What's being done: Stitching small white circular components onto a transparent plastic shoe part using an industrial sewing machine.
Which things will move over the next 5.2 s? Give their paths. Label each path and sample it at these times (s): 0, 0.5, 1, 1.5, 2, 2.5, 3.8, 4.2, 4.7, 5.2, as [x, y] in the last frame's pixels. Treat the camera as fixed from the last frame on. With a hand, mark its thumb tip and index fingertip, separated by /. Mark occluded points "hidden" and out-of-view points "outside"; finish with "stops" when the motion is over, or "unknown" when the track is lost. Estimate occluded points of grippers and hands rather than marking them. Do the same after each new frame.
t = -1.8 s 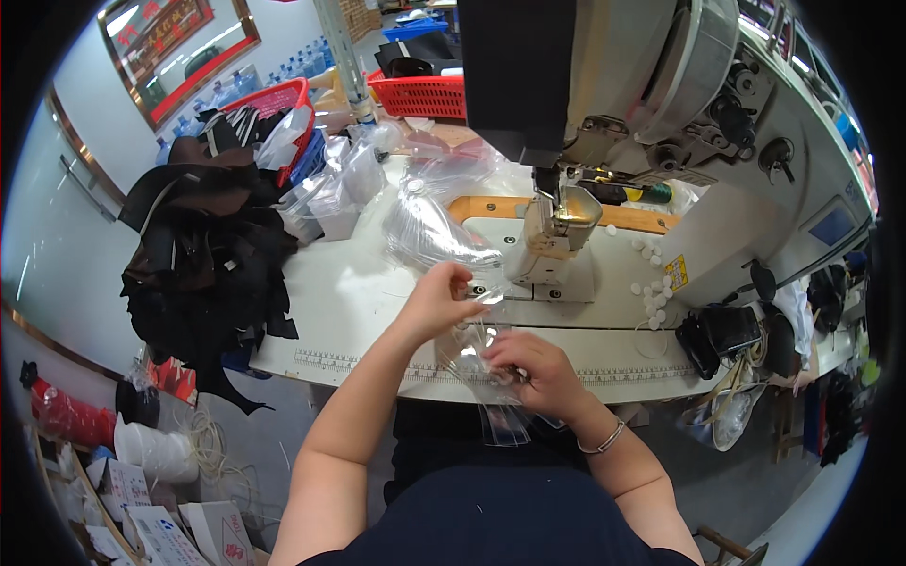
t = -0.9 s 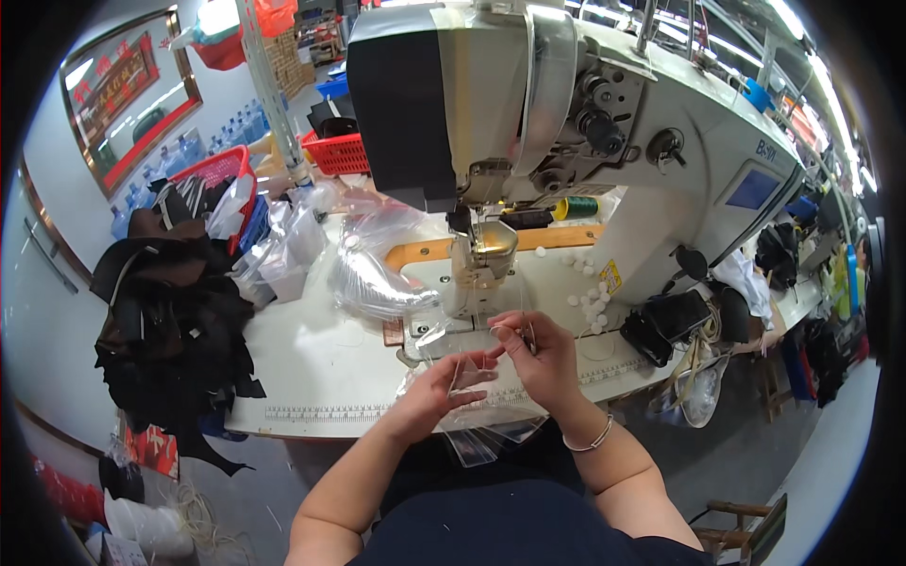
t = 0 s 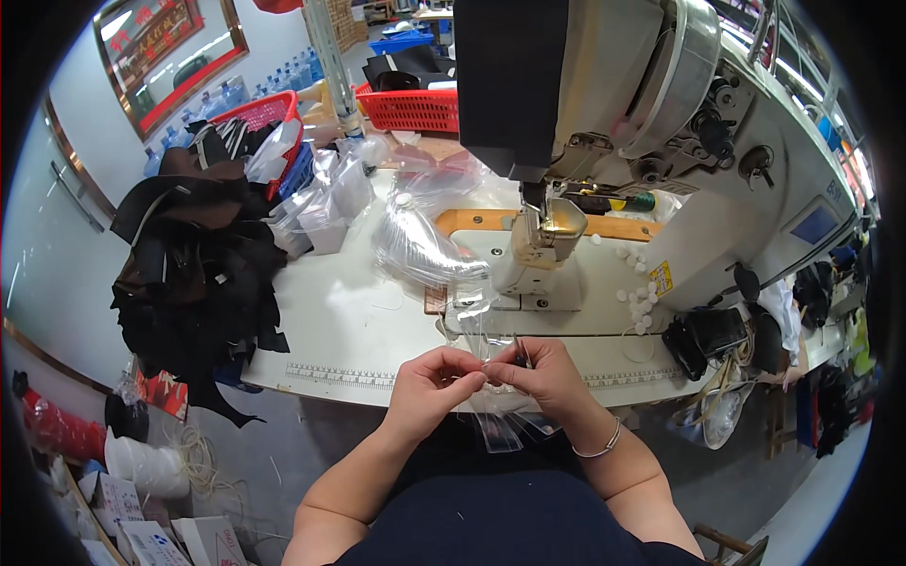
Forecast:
transparent plastic shoe part: [478, 328] [476, 336] [474, 334] [476, 334] [477, 335] [479, 341] [492, 342] [492, 343] [481, 336] [491, 314]
small white disc: hidden [485, 375] [479, 370] [482, 369] [481, 372] [488, 376] [496, 340] [505, 285] [519, 244] hidden
metal thread snips: [521, 354] [529, 369] [523, 363] [526, 365] [525, 365] [530, 368] [552, 338] [559, 288] [574, 247] [586, 249]
left hand: [481, 381]/[480, 369] [472, 367]/[468, 362] [457, 374]/[466, 361] [467, 368]/[461, 358] [467, 376]/[463, 362] [475, 367]/[462, 351] [488, 345]/[483, 339] [491, 286]/[492, 290] [506, 241]/[504, 247] [512, 226]/[517, 230]
right hand: [492, 371]/[493, 372] [497, 375]/[492, 366] [492, 378]/[491, 370] [495, 381]/[493, 372] [496, 380]/[496, 372] [499, 381]/[497, 369] [520, 328]/[538, 295] [565, 271]/[557, 245] [582, 241]/[570, 218] [599, 241]/[587, 215]

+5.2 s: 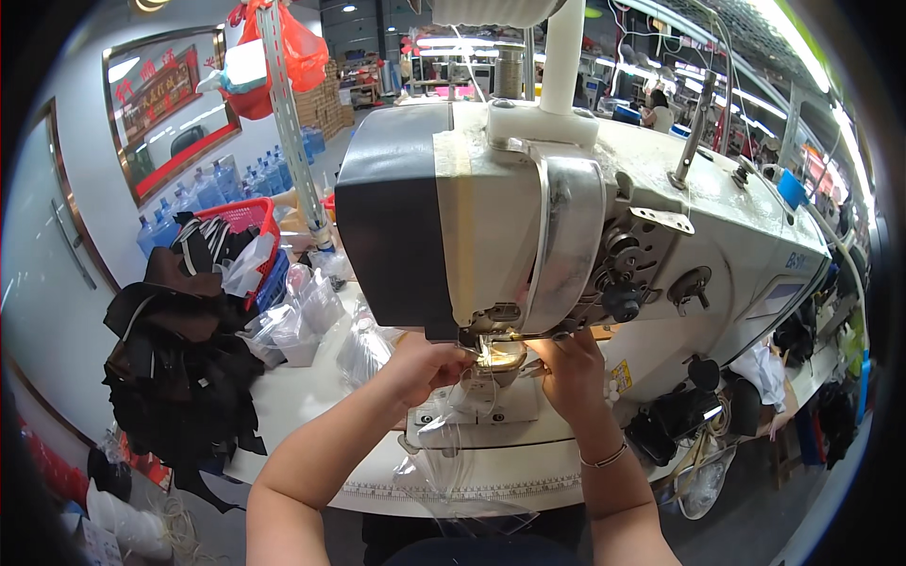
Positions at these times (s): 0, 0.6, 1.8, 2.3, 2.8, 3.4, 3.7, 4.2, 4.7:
transparent plastic shoe part: [444, 433] [438, 437] [436, 444] [431, 446] [433, 438] stops
metal thread snips: [534, 368] [539, 363] [572, 373] [567, 353] [528, 419] [511, 399] [528, 380] [505, 414] [525, 402]
left hand: [463, 350]/[468, 354] [468, 346]/[468, 347] [468, 354]/[466, 359] [464, 357]/[452, 354] [470, 352]/[481, 326] [470, 352]/[475, 346] [464, 345]/[472, 344] [467, 347]/[469, 353] [468, 348]/[473, 357]
right hand: [548, 358]/[532, 337] [553, 353]/[532, 334] [548, 368]/[549, 369] [559, 329]/[559, 333] [506, 401]/[514, 377] [521, 377]/[507, 365] [540, 364]/[521, 356] [473, 411]/[472, 407] [485, 407]/[479, 413]

